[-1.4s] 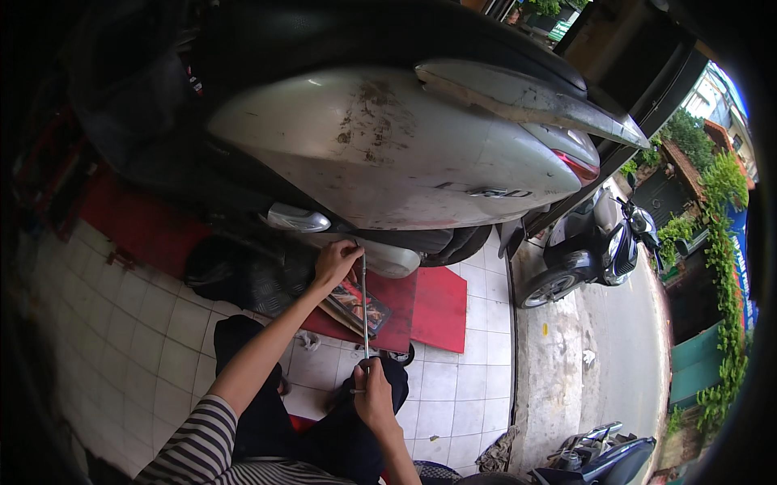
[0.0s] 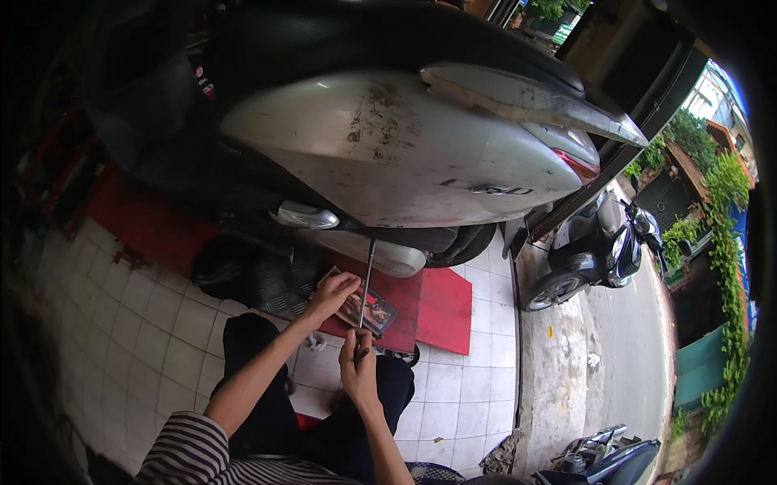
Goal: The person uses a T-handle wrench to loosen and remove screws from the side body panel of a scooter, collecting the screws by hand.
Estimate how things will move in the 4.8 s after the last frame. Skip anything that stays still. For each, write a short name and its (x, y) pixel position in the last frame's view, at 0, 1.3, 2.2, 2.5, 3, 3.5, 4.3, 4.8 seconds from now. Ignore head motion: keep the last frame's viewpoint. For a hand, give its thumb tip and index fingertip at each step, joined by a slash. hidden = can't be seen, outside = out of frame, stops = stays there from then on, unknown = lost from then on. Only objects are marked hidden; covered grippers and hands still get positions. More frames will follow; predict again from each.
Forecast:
steel T-handle socket wrench: (364, 301) (376, 339) (383, 352) (377, 346) (384, 351) (405, 385) (404, 401) (386, 374)
small metal screw: hidden hidden hidden hidden (319, 328) (304, 341) (324, 354) (353, 292)
left hand: (357, 282)/(360, 285) (367, 344)/(372, 332) (317, 338)/(313, 333) (316, 320)/(316, 315) (316, 334)/(314, 332) (285, 338)/(287, 334) (323, 355)/(319, 352) (354, 301)/(360, 312)
right hand: (347, 334)/(347, 336) (369, 343)/(376, 324) (403, 358)/(393, 369) (402, 358)/(393, 369) (417, 359)/(407, 363) (486, 415)/(478, 408) (486, 424)/(480, 421) (422, 439)/(413, 434)

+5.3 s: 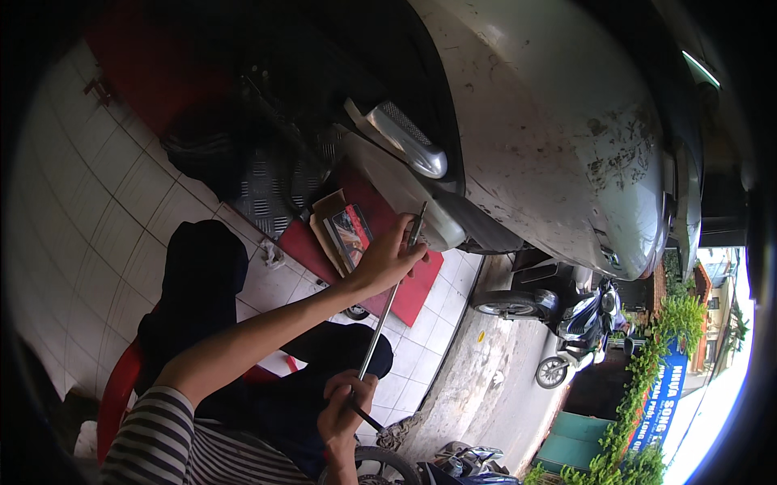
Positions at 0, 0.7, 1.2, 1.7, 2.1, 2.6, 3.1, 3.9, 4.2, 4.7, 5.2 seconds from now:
steel T-handle socket wrench: (385, 315) (417, 283) (409, 290) (412, 276) (417, 284) (405, 273) (389, 287) (392, 337) (391, 335) stops
small metal screw: (424, 207) (435, 193) hidden hidden hidden (431, 198) (431, 198) hidden hidden hidden hidden
left hand: (428, 245)/(421, 226) (451, 223)/(435, 203) (435, 252)/(424, 238) (410, 280)/(402, 287) (414, 282)/(406, 286) (406, 267)/(399, 275) (403, 206)/(415, 225) (433, 205)/(426, 197) (431, 204)/(426, 194) (431, 206)/(421, 198) (429, 201)/(426, 192)
right hand: (348, 383)/(342, 380) (382, 355)/(378, 357) (369, 356)/(363, 358) (362, 352)/(361, 353) (357, 353)/(365, 351) (351, 352)/(355, 350) (353, 372)/(354, 369) (344, 378)/(347, 379) stops

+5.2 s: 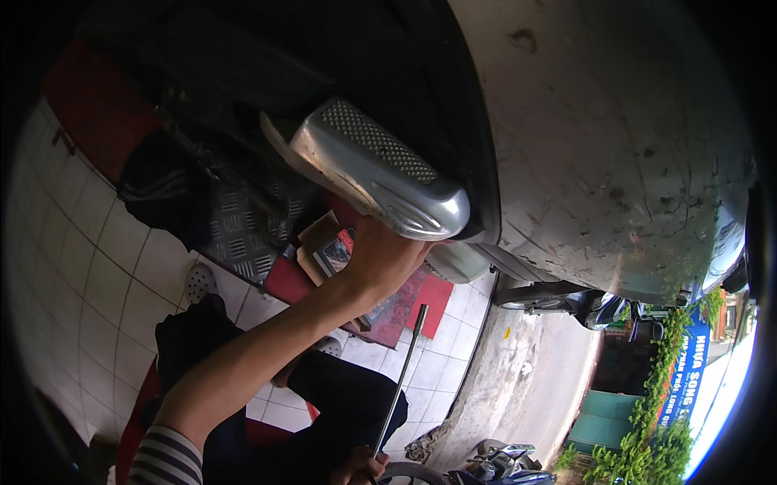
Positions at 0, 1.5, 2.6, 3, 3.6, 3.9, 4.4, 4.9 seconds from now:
steel T-handle socket wrench: (399, 384) (406, 378) (387, 388) (384, 386) (426, 376) (417, 345) (402, 326) (389, 321)
left hand: (440, 232)/(435, 221) (443, 242)/(443, 234) (449, 239)/(443, 221) (444, 233)/(441, 224) (430, 257)/(414, 250) (412, 329)/(404, 342) (397, 330)/(397, 338) (387, 330)/(393, 331)
right hand: (352, 435)/(354, 436) (358, 443)/(360, 443) (360, 443)/(361, 442) (357, 445)/(358, 443) (379, 444)/(378, 441) (379, 425)/(381, 421) (359, 406)/(360, 406) (335, 403)/(348, 389)

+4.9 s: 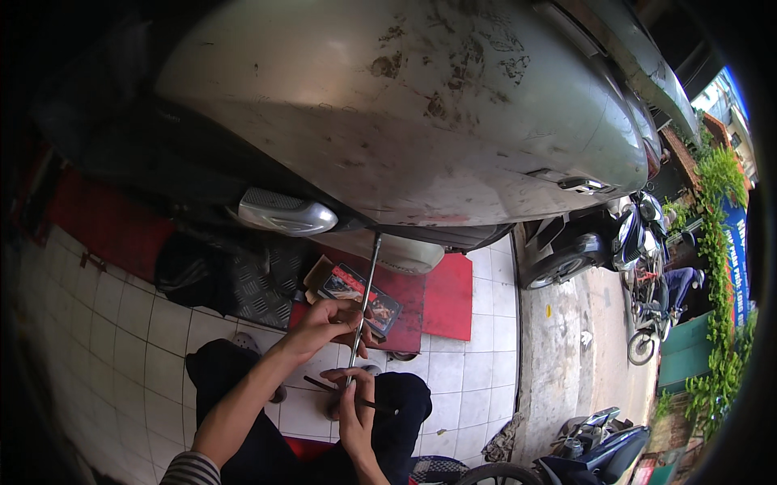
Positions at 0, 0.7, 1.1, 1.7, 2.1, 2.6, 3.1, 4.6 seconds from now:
left hand: (362, 318)/(372, 320) (372, 319)/(373, 319) (362, 324)/(358, 324) (345, 382)/(344, 363) (353, 388)/(356, 371) (353, 390)/(328, 362) (347, 388)/(354, 377) (334, 385)/(307, 365)
right hand: (341, 384)/(349, 372) (350, 400)/(389, 380) (390, 392)/(391, 396) (348, 373)/(338, 367) (382, 396)/(392, 378) (372, 381)/(368, 379) (371, 392)/(374, 383) (390, 391)/(392, 396)

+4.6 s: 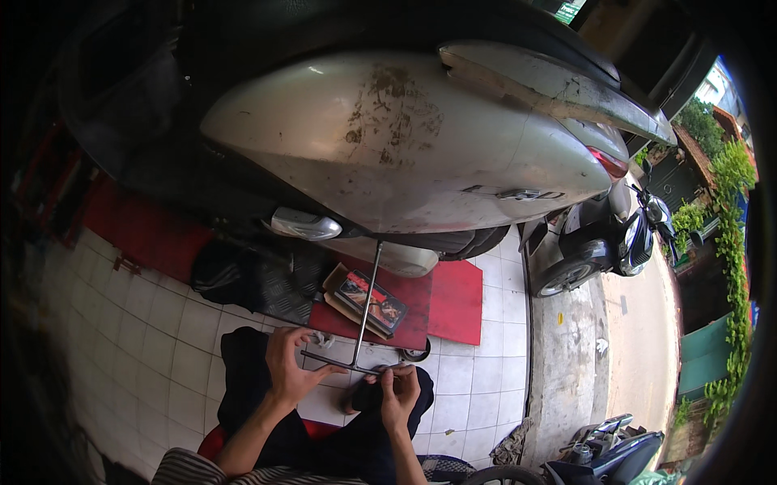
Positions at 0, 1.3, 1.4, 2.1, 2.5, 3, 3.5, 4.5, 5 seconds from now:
left hand: (340, 358)/(319, 340) (358, 369)/(370, 353) (360, 370)/(372, 354) (349, 362)/(343, 343) (354, 330)/(363, 337) (369, 334)/(366, 337) (375, 332)/(379, 332) (369, 332)/(365, 333) (371, 330)/(372, 326)
right hand: (387, 369)/(389, 374) (389, 368)/(394, 355) (388, 370)/(395, 357) (374, 363)/(372, 362) (362, 360)/(352, 353) (382, 378)/(419, 365) (383, 368)/(384, 361) (365, 301)/(368, 309) (365, 294)/(368, 303)

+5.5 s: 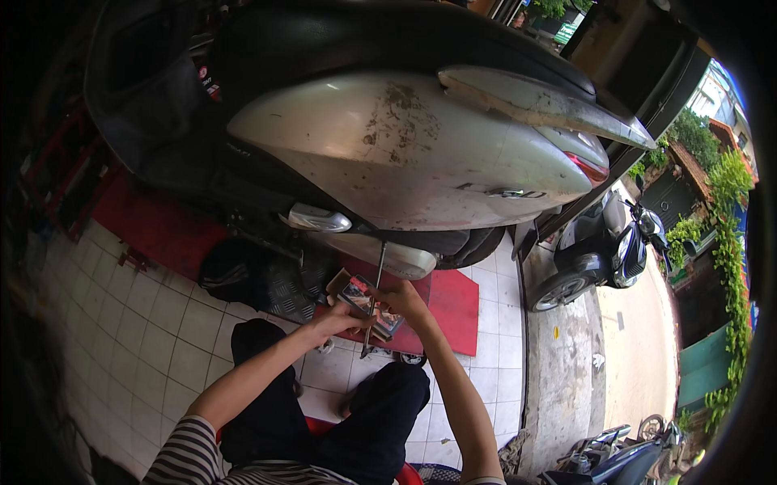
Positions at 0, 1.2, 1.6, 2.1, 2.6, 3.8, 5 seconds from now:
steel T-handle socket wrench: (375, 298) (369, 313) (372, 386) (413, 375) (417, 375) (416, 376) (367, 422)
left hand: (373, 323)/(374, 320) (367, 340)/(373, 345) (321, 368)/(330, 371) (338, 337)/(341, 325) (351, 342)/(348, 328) (343, 323)/(340, 323) (326, 358)/(331, 353)
right hand: (370, 289)/(373, 295) (371, 297)/(364, 310) (382, 367)/(374, 372) (421, 364)/(414, 370) (424, 364)/(417, 371) (421, 365)/(415, 373) (369, 424)/(350, 420)

